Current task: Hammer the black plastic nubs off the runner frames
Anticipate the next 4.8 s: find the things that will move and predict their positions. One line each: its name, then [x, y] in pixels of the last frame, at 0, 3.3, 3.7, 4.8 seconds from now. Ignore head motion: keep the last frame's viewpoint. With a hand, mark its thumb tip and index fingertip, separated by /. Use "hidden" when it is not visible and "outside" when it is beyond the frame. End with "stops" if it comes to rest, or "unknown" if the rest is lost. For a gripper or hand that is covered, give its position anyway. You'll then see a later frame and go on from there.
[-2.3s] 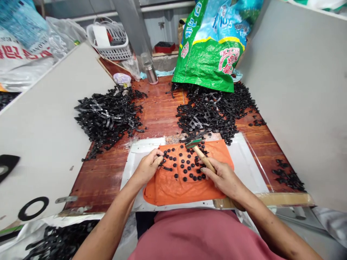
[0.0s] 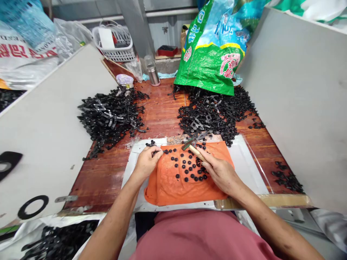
wooden-handled hammer with green head: [202, 157] [174, 149] [218, 154] [186, 152]
black plastic runner frame: [153, 149] [159, 161] [157, 147] [160, 148]
left hand: [162, 153]/[163, 154] [159, 165]/[168, 171] [161, 150]/[160, 158] [165, 151]/[167, 154]
right hand: [204, 163]/[198, 148] [170, 158]/[168, 151] [216, 160]/[213, 161] [189, 158]/[179, 145]

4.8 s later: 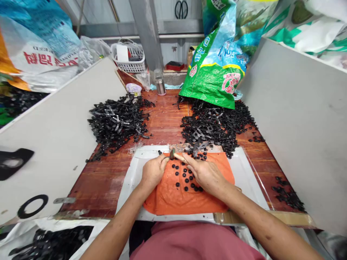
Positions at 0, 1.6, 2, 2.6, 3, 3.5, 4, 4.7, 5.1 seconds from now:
wooden-handled hammer with green head: [187, 161] [212, 167] [204, 146] [225, 125] [217, 155] [191, 181] [219, 169] [226, 173] [225, 173]
black plastic runner frame: [162, 155] [139, 166] hidden hidden hidden hidden hidden hidden hidden
black plastic runner frame: hidden hidden hidden [207, 141] [193, 153] [178, 183] [169, 171] stops
left hand: [167, 159]/[168, 161] [138, 153]/[141, 157] unknown
right hand: [190, 167]/[181, 153] [212, 171]/[209, 168] [202, 150]/[201, 150] [217, 130]/[216, 134] [205, 161]/[203, 161] [186, 182]/[190, 192] [213, 174]/[211, 172] [221, 177]/[217, 172] [221, 177]/[219, 179]

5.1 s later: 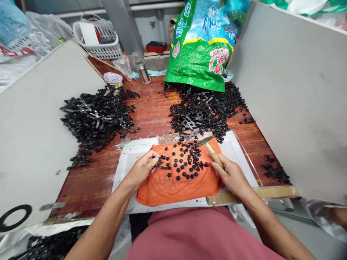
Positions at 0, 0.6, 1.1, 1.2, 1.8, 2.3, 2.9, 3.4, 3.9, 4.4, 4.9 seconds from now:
wooden-handled hammer with green head: [216, 158] [214, 158] [211, 158] [211, 158] [209, 158] [182, 148] [182, 148] [176, 156] [191, 156] [204, 159] [200, 161]
black plastic runner frame: [161, 163] [162, 164] [161, 153] [161, 153] [163, 154] [165, 154] [164, 154] [164, 169] [153, 166] [158, 166] [159, 166]
left hand: [159, 157]/[159, 161] [162, 159]/[159, 161] [162, 147]/[159, 151] [163, 147]/[160, 151] [165, 148]/[162, 151] [165, 150]/[162, 151] [163, 148]/[163, 148] [159, 167]/[164, 159] [153, 162]/[154, 171] [157, 161]/[156, 169] [158, 161]/[159, 168]
right hand: [212, 163]/[211, 164] [211, 162]/[210, 163] [210, 163]/[206, 161] [210, 163]/[206, 161] [208, 162]/[203, 158] [186, 153]/[179, 141] [185, 151]/[178, 140] [170, 168]/[168, 167] [186, 163]/[185, 163] [203, 164]/[202, 167] [200, 166]/[194, 160]

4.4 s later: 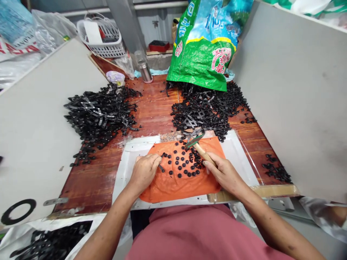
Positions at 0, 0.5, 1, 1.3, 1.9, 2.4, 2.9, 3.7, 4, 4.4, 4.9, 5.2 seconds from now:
wooden-handled hammer with green head: [206, 157] [202, 159] [183, 156] [183, 157] [195, 159] [185, 157] [166, 150] [198, 151] [194, 158] [188, 167] [191, 158] [201, 162]
black plastic runner frame: [160, 163] [161, 164] [161, 164] [161, 164] [162, 169] [158, 166] [152, 175] [165, 171] [166, 172] [165, 173] [162, 168] [156, 169]
left hand: [159, 158]/[158, 167] [160, 159]/[160, 165] [160, 159]/[160, 166] [161, 159]/[160, 165] [160, 162]/[158, 173] [157, 162]/[157, 171] [152, 168]/[149, 179] [164, 166]/[162, 175] [164, 166]/[164, 174] [165, 166]/[164, 175] [158, 166]/[159, 162] [157, 175]/[161, 174]
right hand: [204, 162]/[204, 165] [202, 164]/[196, 158] [187, 161]/[178, 147] [187, 161]/[177, 148] [199, 164]/[189, 151] [185, 164]/[181, 158] [161, 155]/[164, 155] [200, 156]/[192, 144] [197, 163]/[187, 151] [191, 172]/[183, 159] [196, 167]/[189, 151] [205, 169]/[197, 154]

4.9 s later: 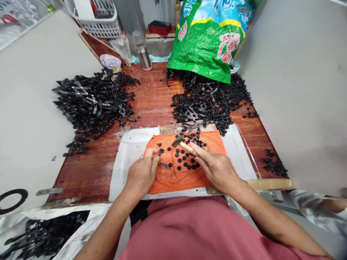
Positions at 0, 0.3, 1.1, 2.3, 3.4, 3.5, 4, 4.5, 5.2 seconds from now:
wooden-handled hammer with green head: [192, 151] [202, 155] [199, 164] [187, 167] [187, 159] [188, 158] [193, 157] [222, 148] [208, 118]
black plastic runner frame: [161, 160] [155, 160] [161, 162] [163, 162] [166, 165] [167, 164] [170, 162] [50, 99] [50, 99]
left hand: [157, 158]/[158, 154] [157, 167]/[161, 167] [164, 166]/[163, 170] [164, 167]/[165, 169] [155, 165]/[153, 152] [152, 164]/[152, 153] [161, 176]/[161, 170] [63, 124]/[51, 107] [158, 161]/[159, 160]
right hand: [197, 160]/[190, 144] [206, 162]/[198, 147] [205, 170]/[195, 155] [192, 172]/[183, 159] [179, 171]/[179, 167] [179, 171]/[180, 165] [181, 169]/[184, 163] [211, 150]/[210, 147] [206, 123]/[208, 125]

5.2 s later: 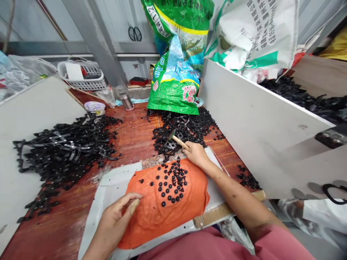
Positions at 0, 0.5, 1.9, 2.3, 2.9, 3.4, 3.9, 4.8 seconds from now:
wooden-handled hammer with green head: [184, 146] [192, 149] [158, 177] [146, 174] [174, 166] [178, 169] [165, 176] [160, 175]
black plastic runner frame: hidden [197, 163] [143, 210] [130, 220] [138, 191] [141, 190] stops
left hand: [139, 200]/[141, 198] [158, 184]/[158, 174] [142, 207]/[144, 223] [128, 215]/[130, 228] [136, 187]/[134, 200] [139, 185]/[136, 199] stops
right hand: [184, 150]/[185, 151] [184, 159]/[186, 156] [152, 187]/[152, 187] [140, 180]/[145, 177] [174, 170]/[172, 169] [177, 174]/[174, 172] [167, 180]/[161, 170] [165, 181]/[157, 169]

